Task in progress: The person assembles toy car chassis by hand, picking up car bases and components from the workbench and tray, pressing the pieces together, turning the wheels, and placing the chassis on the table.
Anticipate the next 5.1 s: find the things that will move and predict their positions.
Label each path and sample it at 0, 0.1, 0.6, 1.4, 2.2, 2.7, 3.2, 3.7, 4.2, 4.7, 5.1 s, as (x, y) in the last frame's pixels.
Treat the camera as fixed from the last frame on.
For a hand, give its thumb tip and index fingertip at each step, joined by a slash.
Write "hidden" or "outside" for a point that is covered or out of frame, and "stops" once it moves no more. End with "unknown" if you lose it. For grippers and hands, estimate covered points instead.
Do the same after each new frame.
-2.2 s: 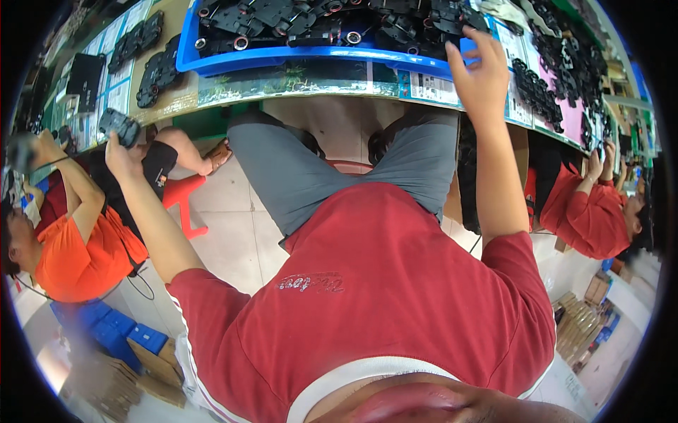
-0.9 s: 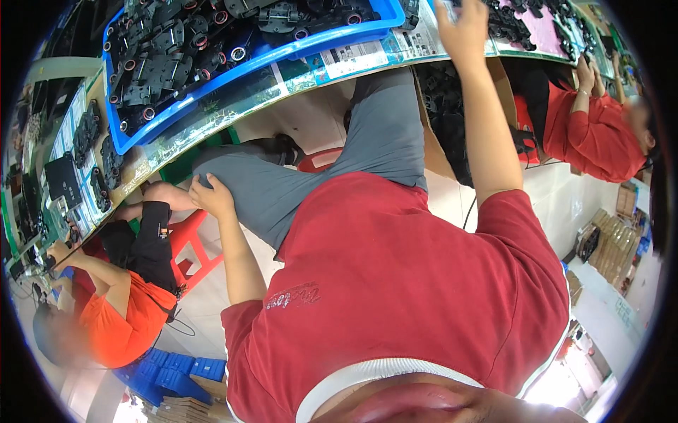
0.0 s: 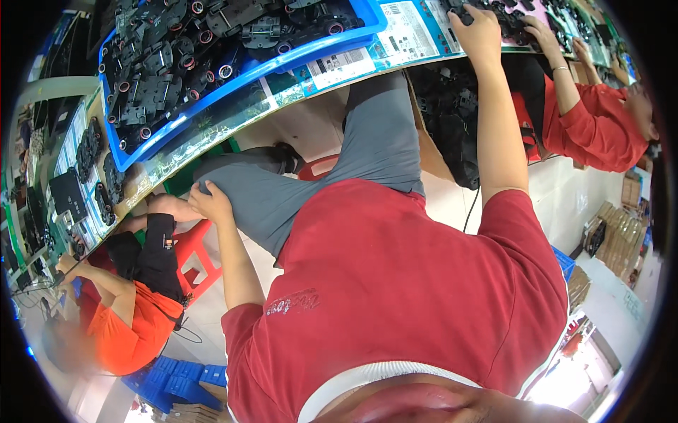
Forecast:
black toy car chassis: (459, 12) (460, 13) (444, 12) (408, 19) (409, 21) (332, 135) (115, 222) (103, 200) (109, 182) (106, 190) (106, 190)
black toy car chassis: hidden hidden hidden hidden hidden hidden outside outside (413, 31) (430, 17) (436, 15)
left hand: (210, 181)/(197, 183) (211, 180)/(198, 182) (211, 181)/(199, 182) (210, 180)/(199, 183) (218, 178)/(206, 178) (337, 141)/(348, 121) (122, 221)/(117, 214) (105, 202)/(106, 199) (106, 191)/(102, 193) (174, 205)/(174, 203) (199, 185)/(196, 186)
right hand: (455, 14)/(469, 9) (458, 17)/(470, 8) (442, 18)/(455, 8) (401, 31)/(420, 19) (404, 34)/(427, 19) (352, 162)/(349, 127) (340, 36)/(335, 9) outside (421, 40)/(431, 32) (429, 36)/(445, 17) (437, 28)/(452, 13)

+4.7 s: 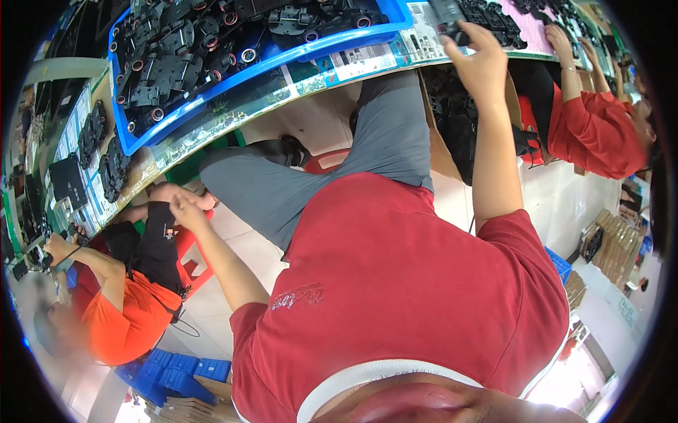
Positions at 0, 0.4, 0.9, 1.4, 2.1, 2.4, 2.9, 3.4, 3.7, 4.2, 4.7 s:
black toy car chassis: (449, 19) (453, 18) (453, 18) (446, 19) (272, 120) (182, 178) (113, 217) (102, 184) (103, 183) hidden hidden
black toy car chassis: hidden hidden hidden hidden hidden outside outside (454, 24) (433, 19) (430, 20) (478, 29)
left hand: (179, 194)/(178, 193) (205, 175)/(201, 175) (207, 174)/(203, 174) (209, 174)/(204, 174) (277, 133)/(271, 106) (192, 184)/(182, 171) (121, 213)/(117, 214) (102, 192)/(104, 191) (113, 203)/(110, 213) (217, 179)/(210, 178) (211, 172)/(208, 173)
right hand: (447, 37)/(463, 20) (454, 30)/(468, 17) (451, 33)/(465, 20) (443, 31)/(459, 19) (339, 121)/(333, 79) outside outside (452, 8)/(469, 4) (440, 28)/(467, 11) (426, 28)/(438, 10) (476, 35)/(487, 20)

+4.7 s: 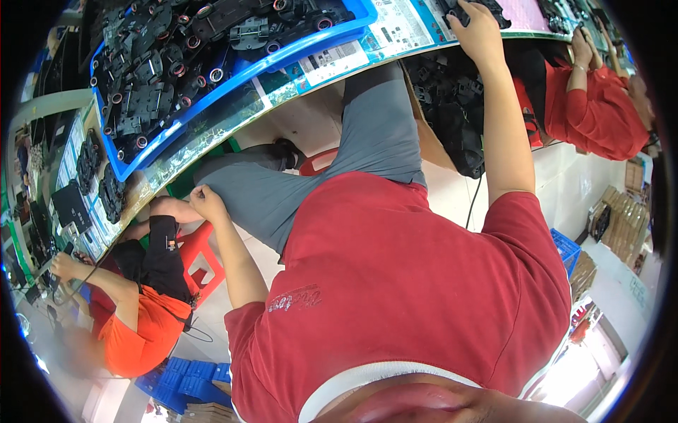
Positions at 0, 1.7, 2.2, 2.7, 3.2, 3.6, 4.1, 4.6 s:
black toy car chassis: (456, 11) (178, 189) (118, 246) (106, 211) stops
black toy car chassis: hidden outside outside (402, 12) (395, 23) (491, 14) (471, 13) (397, 42)
left hand: (206, 185)/(204, 186) (199, 176)/(196, 155) (127, 238)/(123, 235) (106, 218)/(106, 216) (126, 225)/(128, 225) (204, 202)/(205, 199) (197, 186)/(195, 184) (300, 145)/(307, 128)
right hand: (453, 17)/(463, 1) outside outside (399, 25)/(420, 18) (400, 34)/(412, 14) (487, 9)/(498, 9) (464, 12)/(482, 9) (398, 77)/(422, 45)

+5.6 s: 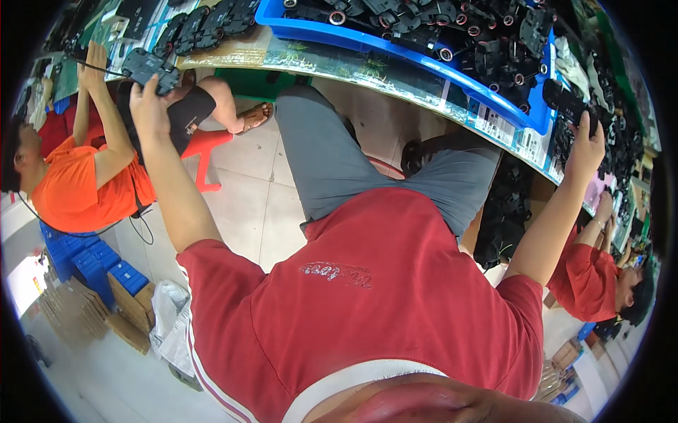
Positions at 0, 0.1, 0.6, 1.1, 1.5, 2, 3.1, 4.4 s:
black toy car chassis: (150, 71) (135, 65) (128, 50) (147, 48) stops
black toy car chassis: (567, 104) (567, 122) (548, 150) (547, 132) (541, 134) (541, 139) (560, 134) (341, 93)
left hand: (155, 74)/(153, 70) (146, 64)/(143, 63) (133, 52)/(127, 52) (137, 61)/(133, 66) (219, 102)/(217, 100) (260, 102)/(256, 97) (273, 102)/(271, 97) (335, 96)/(343, 72)
right hand: (586, 112)/(585, 107) (592, 127)/(594, 121) (571, 144)/(572, 135) (553, 133)/(563, 127) (528, 128)/(545, 125) (531, 143)/(548, 137) (559, 135)/(567, 136) (459, 148)/(467, 128)

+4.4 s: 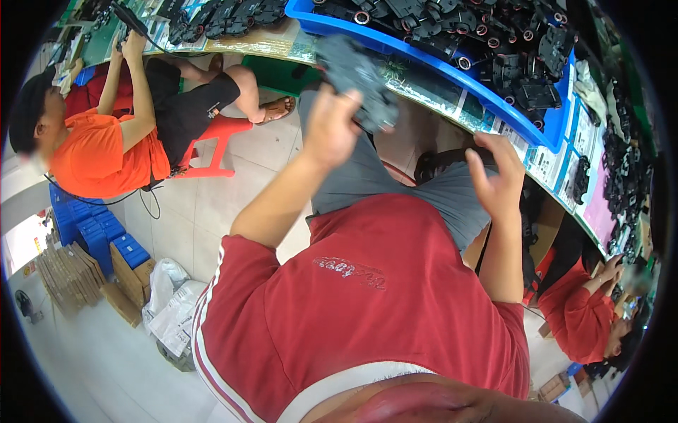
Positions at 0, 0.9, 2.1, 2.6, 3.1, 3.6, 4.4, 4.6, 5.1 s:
black toy car chassis: (357, 82) outside outside stops
black toy car chassis: hidden (550, 50) (562, 87) (550, 149) (555, 141) (553, 154) (559, 152) (561, 160) (582, 182)
left hand: (354, 89)/(364, 69) outside (355, 128)/(356, 125) (365, 121)/(364, 118) (347, 129)/(346, 125) (354, 124)/(353, 120) stops
right hand: (469, 157)/(479, 138) (485, 144)/(487, 141) (591, 74)/(586, 67) (577, 157)/(586, 153) (547, 153)/(571, 150) (554, 175)/(569, 159) (552, 152)/(564, 151) (555, 169)/(569, 162) (580, 186)/(587, 177)

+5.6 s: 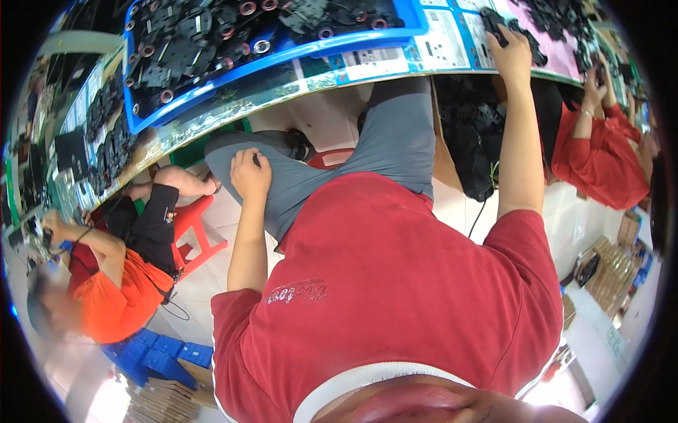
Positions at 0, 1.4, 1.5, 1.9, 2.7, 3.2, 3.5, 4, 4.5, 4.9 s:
black toy car chassis: (495, 26) (458, 43) (376, 74) (182, 140) hidden hidden hidden hidden hidden hidden
black toy car chassis: hidden hidden hidden hidden hidden hidden hidden outside (468, 33) (464, 30)
left hand: (261, 154)/(259, 151) (328, 139)/(331, 130) (341, 135)/(349, 118) (175, 147)/(177, 128) (90, 145)/(89, 152) (82, 167)/(73, 170) (191, 170)/(191, 166) (254, 165)/(253, 161) (252, 153)/(251, 150) (247, 161)/(245, 157)
right hand: (492, 33)/(503, 24) (466, 76)/(476, 53) (394, 108)/(395, 77) (315, 117)/(305, 108) (334, 82)/(324, 73) (318, 83)/(310, 78) (331, 54)/(324, 40) outside (476, 46)/(485, 41) (467, 47)/(479, 33)

